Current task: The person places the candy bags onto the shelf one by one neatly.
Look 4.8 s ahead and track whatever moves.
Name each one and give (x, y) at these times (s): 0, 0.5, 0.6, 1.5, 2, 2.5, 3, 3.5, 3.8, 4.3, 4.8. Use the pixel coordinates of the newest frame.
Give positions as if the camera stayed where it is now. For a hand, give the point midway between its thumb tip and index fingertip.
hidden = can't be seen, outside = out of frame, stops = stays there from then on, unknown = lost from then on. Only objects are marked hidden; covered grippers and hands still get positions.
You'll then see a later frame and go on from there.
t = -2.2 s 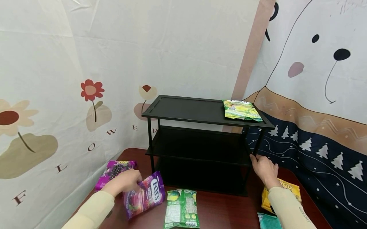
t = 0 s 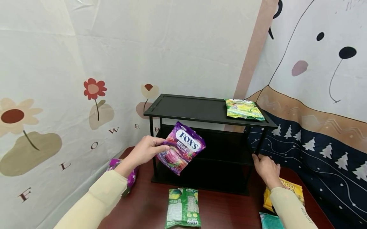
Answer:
purple Fox's berries candy bag: (180, 148) (182, 122) (182, 117) (185, 109) (185, 109) (183, 109) (186, 107) (187, 106) stops
left hand: (165, 148) (166, 123) (166, 117) (166, 96) (171, 108) (176, 120) (175, 120) (178, 119) (180, 120) (182, 119) (179, 117)

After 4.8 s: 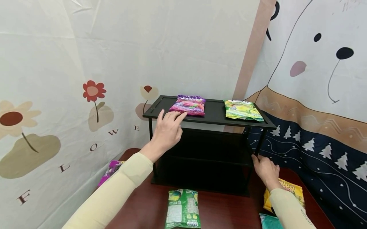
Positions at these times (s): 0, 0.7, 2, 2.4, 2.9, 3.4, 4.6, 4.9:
left hand: (178, 118) (166, 125) (168, 172) (170, 184) (175, 195) (176, 202) (177, 201) (184, 207)

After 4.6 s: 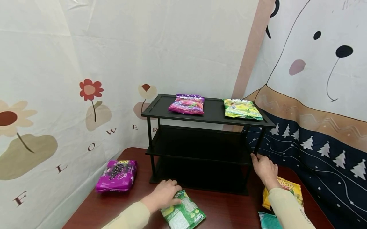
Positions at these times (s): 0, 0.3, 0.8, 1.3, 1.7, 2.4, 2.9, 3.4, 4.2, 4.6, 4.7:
green Fox's candy bag: (183, 212) (184, 213) (174, 214) (169, 211) (167, 206) (156, 189) (168, 208) stops
left hand: (176, 200) (183, 206) (170, 204) (159, 204) (156, 194) (150, 179) (165, 186) (159, 196) (158, 206) stops

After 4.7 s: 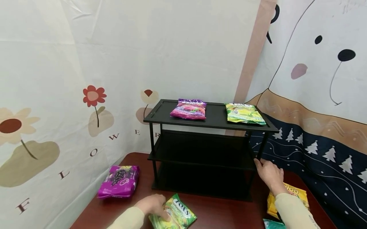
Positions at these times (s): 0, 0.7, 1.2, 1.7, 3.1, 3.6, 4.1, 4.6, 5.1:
green Fox's candy bag: (173, 215) (173, 214) (173, 215) (174, 214) (179, 191) (181, 178) (183, 164) (184, 153) (185, 154)
left hand: (160, 214) (159, 214) (158, 214) (161, 214) (166, 190) (167, 178) (169, 166) (171, 154) (168, 147)

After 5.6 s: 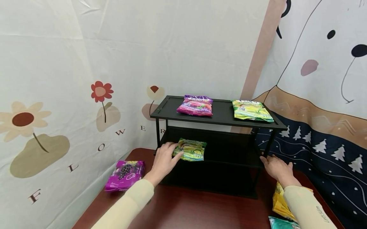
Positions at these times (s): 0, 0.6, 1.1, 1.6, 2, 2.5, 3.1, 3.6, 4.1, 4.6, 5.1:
green Fox's candy bag: (190, 150) (191, 150) (191, 150) (190, 146) (190, 144) stops
left hand: (176, 149) (185, 160) (187, 162) (190, 160) (191, 159) (192, 159) (187, 158) (178, 156) (167, 149) (156, 145) (154, 142)

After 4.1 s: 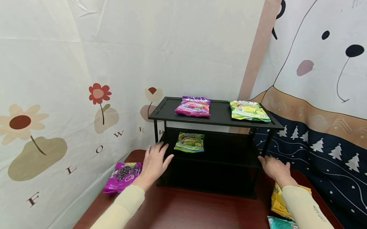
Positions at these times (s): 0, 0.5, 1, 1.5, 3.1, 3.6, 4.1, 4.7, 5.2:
teal candy bag: (281, 224) (281, 224) (281, 224) (281, 224) (281, 224) (272, 223) (263, 220) (252, 217) (245, 202)
left hand: (165, 151) (154, 146) stops

